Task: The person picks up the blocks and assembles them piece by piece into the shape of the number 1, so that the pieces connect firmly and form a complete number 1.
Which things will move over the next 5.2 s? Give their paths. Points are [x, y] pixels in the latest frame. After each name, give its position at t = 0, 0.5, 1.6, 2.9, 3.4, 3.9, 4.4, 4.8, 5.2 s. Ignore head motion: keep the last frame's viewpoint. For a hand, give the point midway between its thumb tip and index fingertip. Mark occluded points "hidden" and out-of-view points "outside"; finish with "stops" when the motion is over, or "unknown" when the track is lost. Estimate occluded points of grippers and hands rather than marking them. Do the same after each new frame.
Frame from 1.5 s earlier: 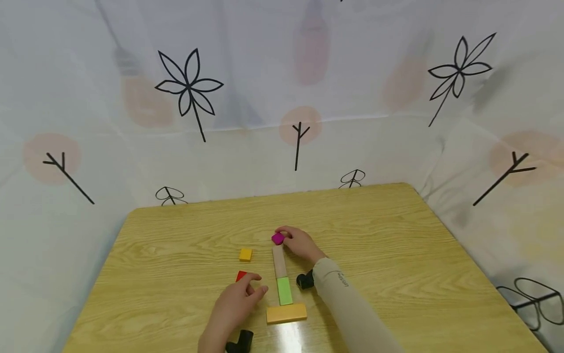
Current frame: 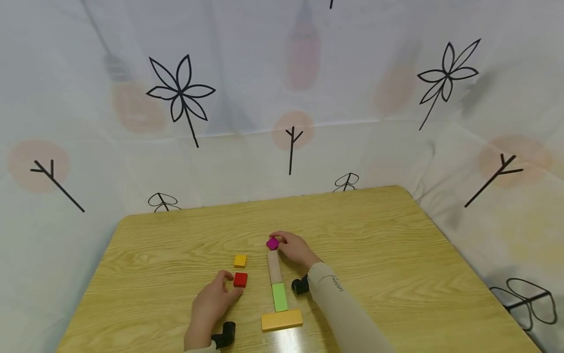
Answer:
red cube block: [241, 279] [243, 279] [252, 272] [261, 243] stops
left hand: [246, 286] [250, 282] [260, 276] [268, 247] stops

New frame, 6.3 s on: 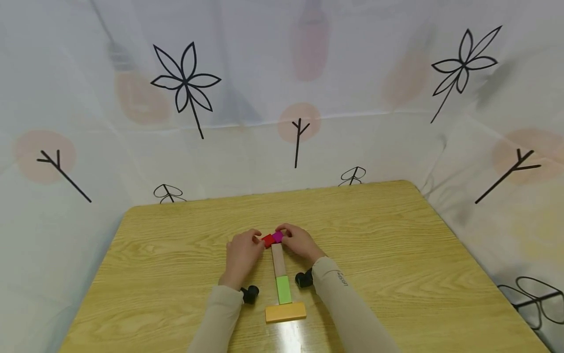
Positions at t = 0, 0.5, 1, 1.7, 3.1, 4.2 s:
yellow cube block: hidden [244, 251] [244, 251] [244, 252] [252, 249] [259, 246]
left hand: [269, 240] [256, 243] [247, 253] [251, 255] [259, 251] [266, 248]

